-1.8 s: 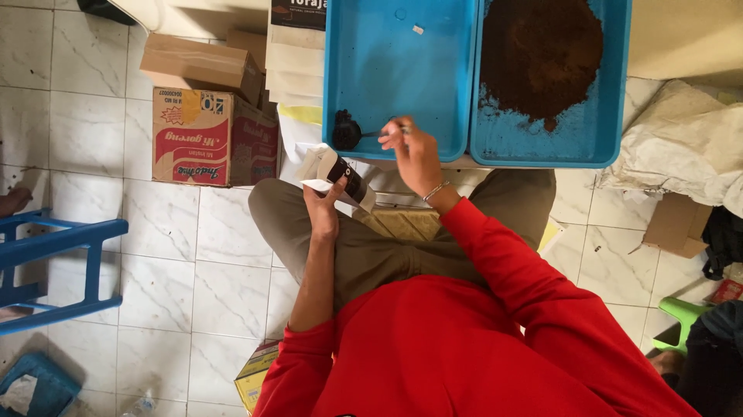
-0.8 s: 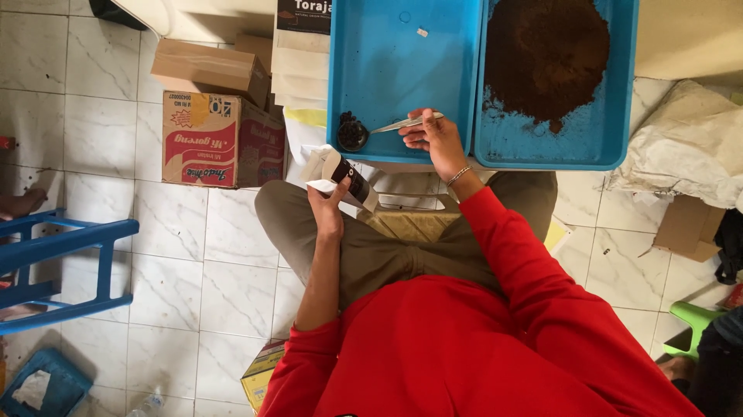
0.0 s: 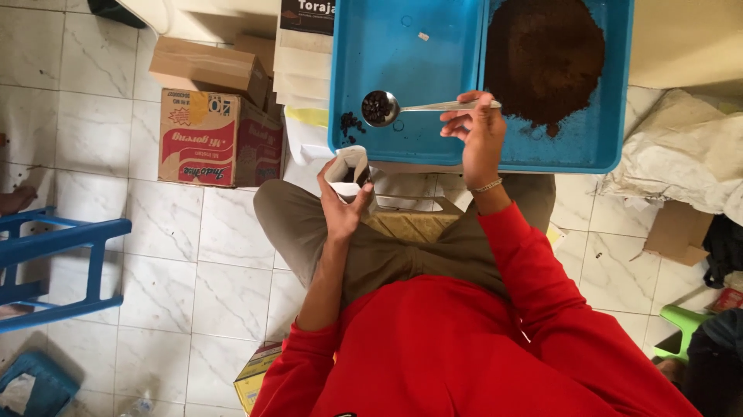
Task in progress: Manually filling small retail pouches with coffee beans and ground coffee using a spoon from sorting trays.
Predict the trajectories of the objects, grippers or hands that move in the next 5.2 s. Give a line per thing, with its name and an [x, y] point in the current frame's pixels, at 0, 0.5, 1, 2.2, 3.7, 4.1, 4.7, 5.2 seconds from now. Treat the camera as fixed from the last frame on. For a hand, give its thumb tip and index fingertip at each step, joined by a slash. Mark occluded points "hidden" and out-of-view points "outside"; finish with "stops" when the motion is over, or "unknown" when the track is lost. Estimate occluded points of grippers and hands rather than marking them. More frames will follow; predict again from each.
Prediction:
metal spoon: [427, 108] [419, 142] [413, 133] [376, 94] [373, 120] [361, 126] [384, 125] [394, 101]
white and black Toraja pouch: [351, 176] [375, 186] [368, 180] [327, 174] [331, 174] stops
left hand: [374, 185]/[333, 159] [385, 191]/[362, 161] [386, 192]/[350, 158] [336, 170]/[297, 163] [339, 167]/[296, 156] [347, 165]/[305, 149] [345, 168]/[305, 150] [330, 170]/[294, 154]
right hand: [489, 97]/[459, 101] [483, 119]/[447, 129] [486, 134]/[452, 138] [387, 89]/[379, 91] [373, 114]/[376, 115] [361, 122]/[365, 126] [420, 100]/[403, 114] [424, 80]/[410, 91]

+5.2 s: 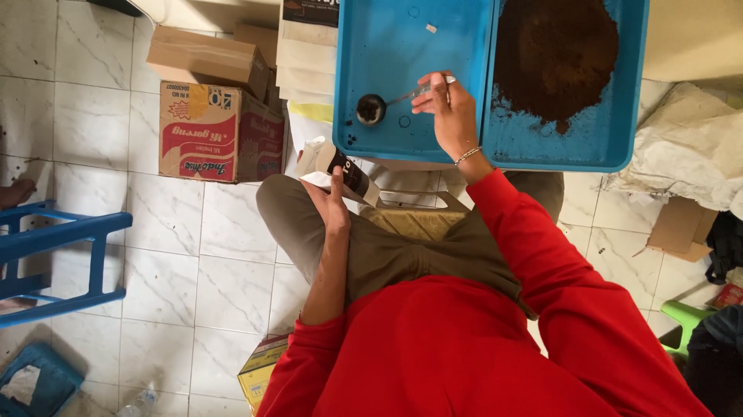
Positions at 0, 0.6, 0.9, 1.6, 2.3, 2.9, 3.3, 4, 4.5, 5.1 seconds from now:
metal spoon: [403, 97] [386, 115] [384, 123] [385, 123] [399, 115] [452, 108] [439, 175] [442, 145] [437, 136] [437, 136]
white and black Toraja pouch: [341, 173] [344, 170] [345, 169] [345, 169] [344, 171] [373, 175] [386, 186] [374, 190] [387, 189] [410, 194]
left hand: [336, 168]/[299, 152] [347, 152]/[299, 149] [347, 149]/[301, 150] [343, 163]/[307, 147] [342, 162]/[304, 149] [395, 185]/[340, 147] [408, 201]/[357, 158] [399, 200]/[346, 170] [403, 212]/[353, 171] [424, 220]/[383, 172]
right hand: [434, 76]/[419, 86] [416, 101]/[402, 109] [410, 115]/[397, 119] [412, 110]/[401, 122] [445, 94]/[422, 105] [532, 84]/[487, 95] [505, 177]/[466, 182] [483, 157]/[480, 148] [395, 228]/[409, 195] [434, 195]/[441, 199]

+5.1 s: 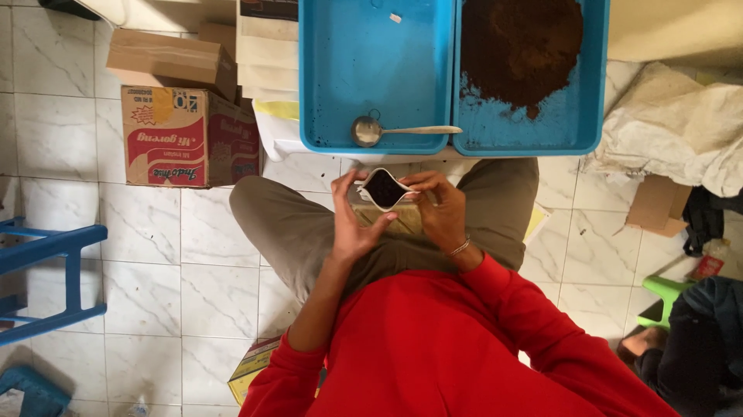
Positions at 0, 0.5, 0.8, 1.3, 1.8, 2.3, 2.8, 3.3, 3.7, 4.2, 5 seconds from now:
white and black Toraja pouch: [382, 190] [397, 199] [392, 201] [388, 206] [387, 203] [389, 198] [386, 196] [392, 197] [385, 193] [392, 187] [383, 194]
left hand: [398, 215]/[353, 169] [396, 194]/[386, 184] [386, 195]/[385, 189] [379, 193]/[378, 196] [380, 200]/[380, 199] [373, 196]/[374, 197] [382, 197]/[380, 195] [388, 194]/[386, 195] [369, 189]/[371, 189] [369, 164]/[364, 150] [366, 168]/[362, 181]
right hand: [406, 190]/[413, 193] [418, 188]/[427, 184] [395, 207]/[398, 188] [395, 192]/[399, 195] [393, 200]/[402, 201] [403, 194]/[407, 191] [396, 198]/[396, 192] [399, 194]/[404, 191] [394, 189]/[398, 175] [397, 181]/[402, 172] [400, 173]/[408, 195]

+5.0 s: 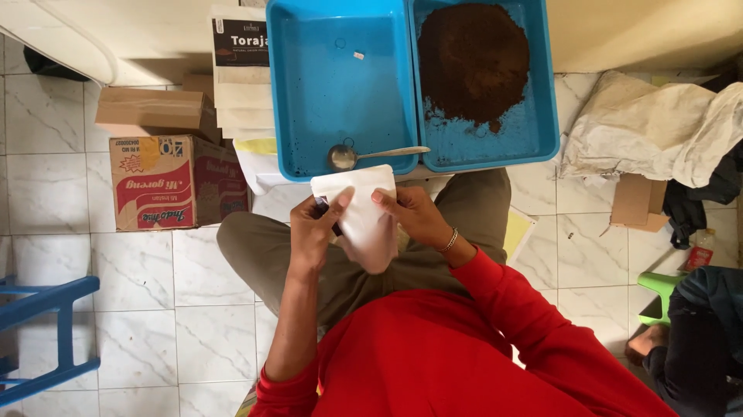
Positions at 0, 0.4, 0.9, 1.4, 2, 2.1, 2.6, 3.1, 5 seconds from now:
white and black Toraja pouch: [363, 218] [355, 223] [351, 217] [339, 186] [366, 211] [366, 217] [366, 215] [361, 217] outside
left hand: [344, 195]/[342, 207] [337, 202]/[335, 214] [343, 193]/[339, 209] [366, 189]/[346, 183] [336, 177]/[346, 198] [342, 182]/[349, 196] [347, 192]/[347, 205] [325, 189]/[334, 208] [305, 251]/[303, 250]
right hand: [377, 196]/[387, 216] [363, 206]/[370, 216] [360, 196]/[365, 205] [342, 236]/[362, 175] [383, 188]/[376, 172] [397, 174]/[392, 174] [373, 207]/[383, 201] [374, 211]/[379, 212] outside

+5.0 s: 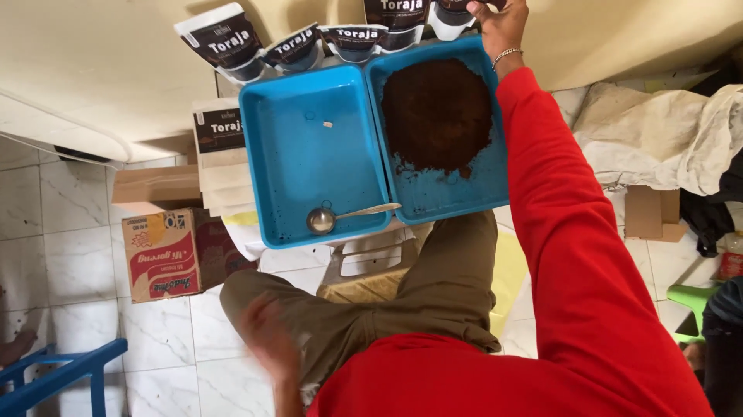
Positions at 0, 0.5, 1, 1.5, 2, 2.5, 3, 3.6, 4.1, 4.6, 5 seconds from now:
white and black Toraja pouch: [453, 14] [466, 5] [459, 5] [445, 10] [393, 63] stops
white and black Toraja pouch: [222, 152] [222, 152] [222, 152] [222, 152] [217, 153] [184, 168] [319, 249] [328, 276] [332, 285] [355, 297] [334, 267]
left hand: [281, 314]/[277, 315] [427, 221]/[441, 206] [421, 224]/[433, 215] [241, 172]/[219, 174] [221, 175]/[188, 174] [176, 210]/[161, 207] [285, 279]/[272, 255] [308, 261]/[293, 240] [308, 284]/[320, 252] [339, 282]/[342, 288] [323, 262]/[320, 262]
right hand: outside [468, 6]/outside [457, 20]/outside [464, 36]/[491, 2] [488, 160]/[496, 146] [383, 202]/[385, 184] [351, 217]/[349, 197] [354, 250]/[348, 246] [333, 260]/[330, 261] [346, 282]/[344, 280] [336, 271]/[344, 268]

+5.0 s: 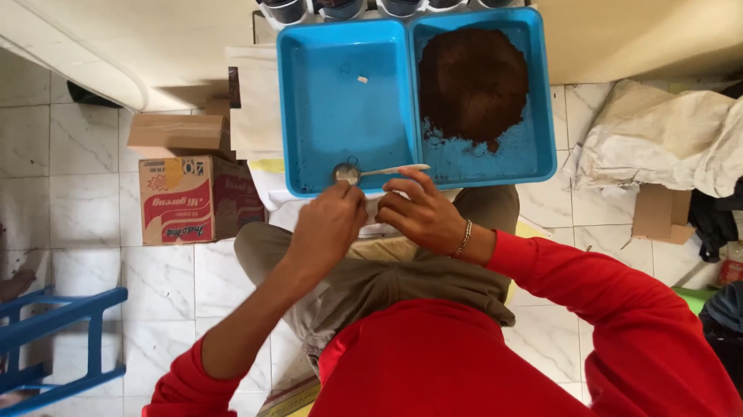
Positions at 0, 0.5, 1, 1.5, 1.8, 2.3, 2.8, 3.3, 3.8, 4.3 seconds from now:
white and black Toraja pouch: [371, 212] [373, 189] [371, 180] [367, 176] [364, 176] [355, 186] [357, 184] [357, 186] [350, 191] [348, 193]
left hand: [362, 205]/[358, 206] [328, 195]/[328, 185] [304, 198]/[313, 188] [311, 195]/[313, 197] [313, 197]/[314, 202] [301, 205]/[303, 212] [299, 205]/[301, 214] [301, 207]/[300, 218] [292, 206]/[292, 218] [285, 207]/[291, 215]
right hand: [377, 213]/[384, 212] [398, 206]/[427, 157] [428, 178]/[437, 168] [428, 174]/[434, 165] [421, 176]/[429, 161] [412, 178]/[415, 183] [416, 180]/[418, 186] [415, 183]/[415, 176] [405, 192]/[406, 185] [407, 197]/[417, 169]

